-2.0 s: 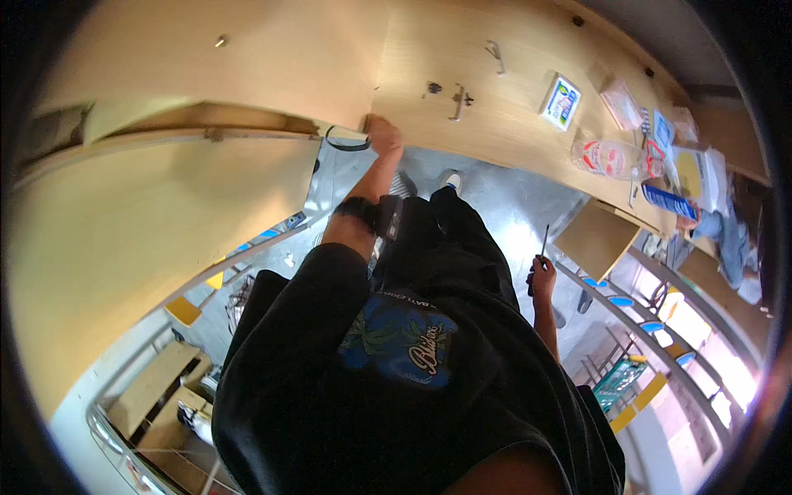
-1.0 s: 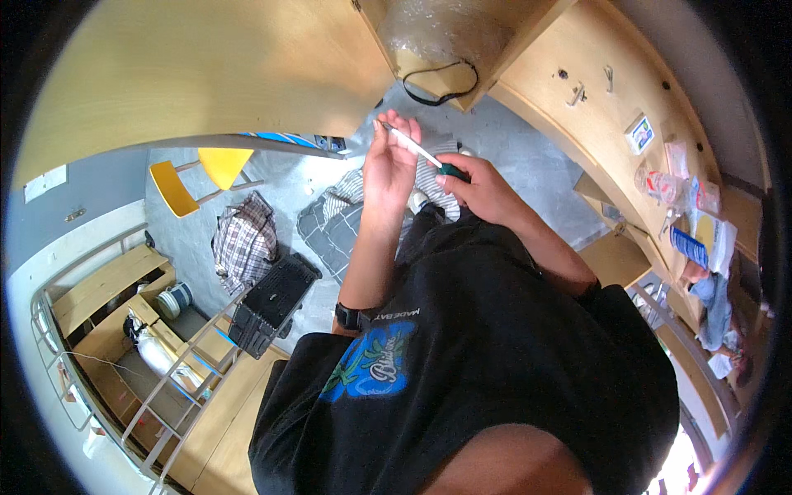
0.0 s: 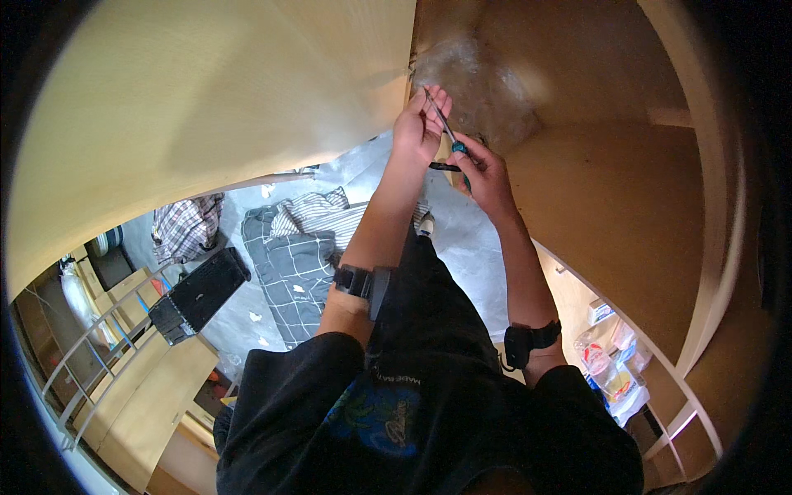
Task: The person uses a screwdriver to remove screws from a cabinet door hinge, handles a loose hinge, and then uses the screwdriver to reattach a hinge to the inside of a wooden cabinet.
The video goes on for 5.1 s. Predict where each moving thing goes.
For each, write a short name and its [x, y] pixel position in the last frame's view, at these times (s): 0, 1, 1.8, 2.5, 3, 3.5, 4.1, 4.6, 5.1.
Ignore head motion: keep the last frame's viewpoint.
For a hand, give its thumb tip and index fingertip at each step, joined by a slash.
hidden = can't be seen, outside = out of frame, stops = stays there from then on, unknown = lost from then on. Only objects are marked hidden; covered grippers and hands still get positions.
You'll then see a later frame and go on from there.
green-handled screwdriver: [455, 142] [447, 125] [441, 129] [429, 128] [436, 129] [432, 127] [434, 207] [563, 344] [538, 345]
small screw: [424, 88] [410, 76] [412, 81] [406, 80] hidden hidden hidden hidden hidden
left hand: [418, 91]/[427, 89] [403, 79]/[414, 76] [410, 84]/[423, 83] [409, 86]/[422, 88] [413, 79]/[423, 84] [409, 79]/[415, 82] [444, 222]/[445, 229] [538, 194]/[536, 183] [524, 196]/[524, 184]
right hand: [457, 156]/[453, 138] [448, 136]/[443, 119] [459, 145]/[448, 151] [446, 153]/[435, 161] [457, 159]/[439, 164] [466, 150]/[436, 159] [453, 224]/[438, 235] [565, 360]/[558, 352] [539, 362]/[532, 355]

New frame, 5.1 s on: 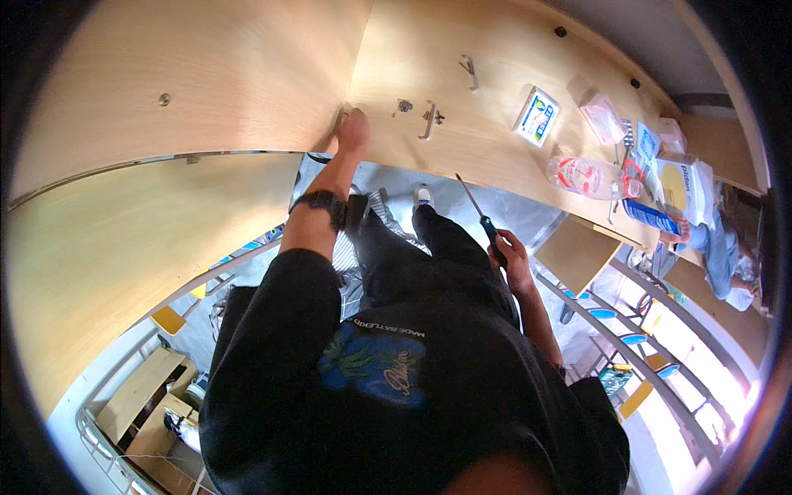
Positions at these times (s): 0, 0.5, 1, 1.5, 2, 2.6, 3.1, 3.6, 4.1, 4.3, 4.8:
green-handled screwdriver: [484, 220] [478, 217] [468, 216] [371, 230] [323, 245] [274, 239] [246, 179] [238, 168] [245, 159] [245, 156] [246, 147]
small screw: hidden hidden hidden [282, 218] [240, 246] [234, 221] [228, 166] [215, 158] [218, 149] stops
left hand: [361, 121]/[355, 113] [358, 116]/[347, 111] [382, 133]/[387, 136] [277, 221]/[286, 211] [238, 249]/[240, 241] [231, 224]/[233, 213] [224, 170]/[227, 164] [214, 161]/[217, 155] [213, 154]/[217, 147] [212, 154]/[214, 146] [209, 150]/[212, 138]
right hand: [500, 236]/[491, 234] [494, 230]/[488, 230] [487, 232]/[481, 229] [403, 242]/[390, 223] [352, 253]/[341, 236] [295, 248]/[294, 228] [255, 187]/[264, 176] [246, 172]/[252, 171] [252, 164]/[256, 162] [253, 161]/[258, 160] [255, 152]/[259, 152]

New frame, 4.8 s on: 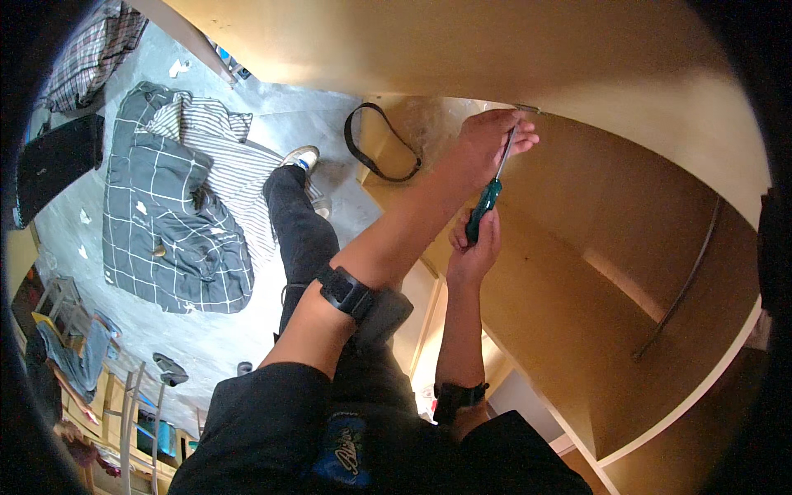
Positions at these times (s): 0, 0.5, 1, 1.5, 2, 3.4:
green-handled screwdriver: [494, 186] [505, 192] [503, 190] [501, 183] [478, 175] [460, 150]
small screw: [514, 125] [520, 123] [522, 118] [523, 111] [506, 110] hidden
left hand: [513, 110]/[523, 114] [520, 111]/[527, 117] [517, 110]/[527, 117] [519, 115]/[532, 128] [510, 116]/[511, 127] [470, 150]/[456, 157]
right hand: [490, 212]/[479, 202] [502, 217]/[494, 210] [500, 218]/[491, 210] [509, 218]/[490, 206] [480, 212]/[465, 209] [460, 185]/[445, 182]

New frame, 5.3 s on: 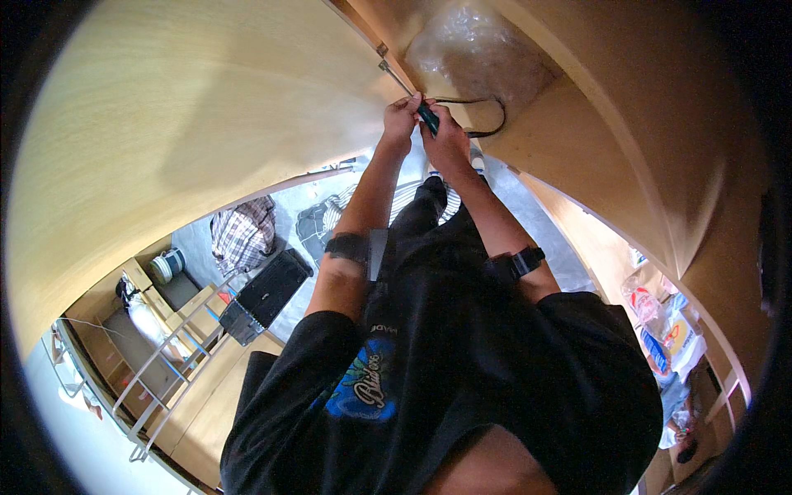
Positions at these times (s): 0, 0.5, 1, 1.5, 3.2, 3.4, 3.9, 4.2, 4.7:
left hand: [417, 91]/[427, 98] [422, 94]/[430, 98] [420, 90]/[433, 95] [417, 96]/[425, 97] [392, 77]/[397, 66] [392, 76]/[398, 67] [411, 87]/[424, 88] [421, 95]/[429, 96] [424, 96]/[432, 100]
right hand: [422, 116]/[430, 111] [430, 119]/[430, 110] [431, 114]/[429, 114] [429, 113]/[423, 112] [422, 119]/[428, 96] [422, 118]/[428, 96] [424, 115]/[421, 114] [418, 120]/[424, 115] [425, 114]/[421, 124]

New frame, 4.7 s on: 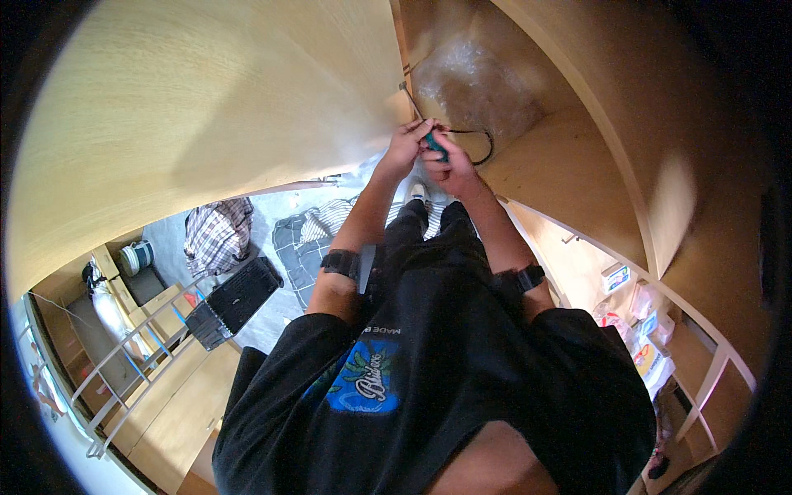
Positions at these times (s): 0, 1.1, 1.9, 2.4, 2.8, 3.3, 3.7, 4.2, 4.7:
green-handled screwdriver: [426, 130] [433, 126] [476, 223] [541, 308] [535, 320] [576, 220] [568, 191] [577, 240] [547, 277]
small dark metal hinge piece: hidden hidden [568, 206] [568, 206] [568, 206] [568, 206] [566, 213] [563, 223] [531, 257]
left hand: [433, 119]/[439, 123] [438, 113]/[449, 118] [433, 190]/[437, 192] [544, 209]/[537, 203] [547, 196]/[540, 189] [535, 259]/[529, 271] [471, 288]/[475, 296] [514, 270]/[515, 273] [530, 269]/[524, 258]
right hand: [430, 136]/[423, 145] [441, 137]/[436, 140] [477, 232]/[484, 222] [536, 316]/[539, 314] [530, 333]/[532, 330] [565, 226]/[569, 221] [558, 197]/[565, 192] [575, 227]/[570, 232] [540, 268]/[530, 261]

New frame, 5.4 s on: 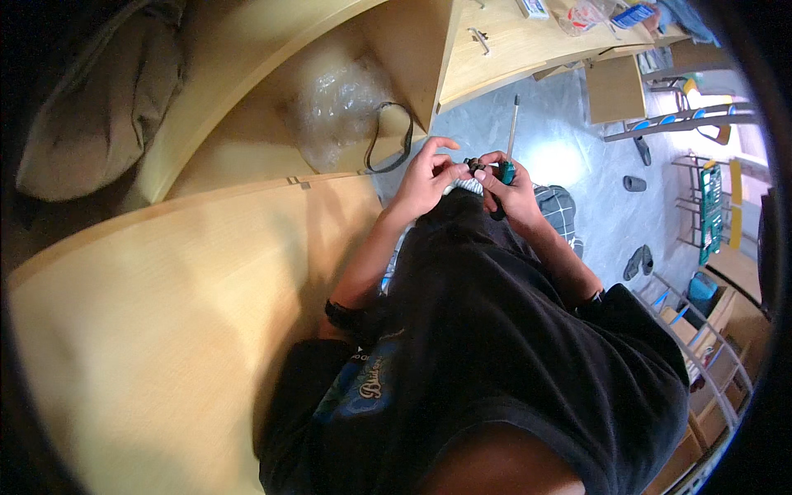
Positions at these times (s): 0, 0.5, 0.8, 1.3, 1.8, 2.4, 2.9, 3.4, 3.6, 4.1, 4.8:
green-handled screwdriver: [507, 163] [511, 175] [526, 198] [539, 250] [521, 260] [518, 268] [515, 267] [503, 241] [474, 202] [400, 150] [397, 128]
small dark metal hinge piece: [474, 165] [478, 160] [506, 171] [517, 214] [528, 190] [524, 189] [524, 186] [507, 169] [470, 142] [424, 109] [443, 93]
left hand: [462, 168]/[460, 162] [480, 147]/[480, 152] [508, 157]/[501, 164] [528, 206]/[520, 217] [533, 196]/[533, 193] [526, 200]/[529, 190] [527, 198]/[529, 189] [507, 177]/[509, 167] [470, 147]/[471, 141] [416, 108]/[426, 108] [438, 89]/[448, 89]
right hand: [479, 173]/[478, 165] [482, 166]/[487, 160] [515, 184]/[517, 179] [527, 233]/[524, 232] [519, 269]/[519, 251] [517, 278]/[523, 258] [514, 277]/[515, 257] [509, 242]/[492, 233] [480, 200]/[464, 198] [400, 142]/[394, 145] [399, 123]/[402, 119]

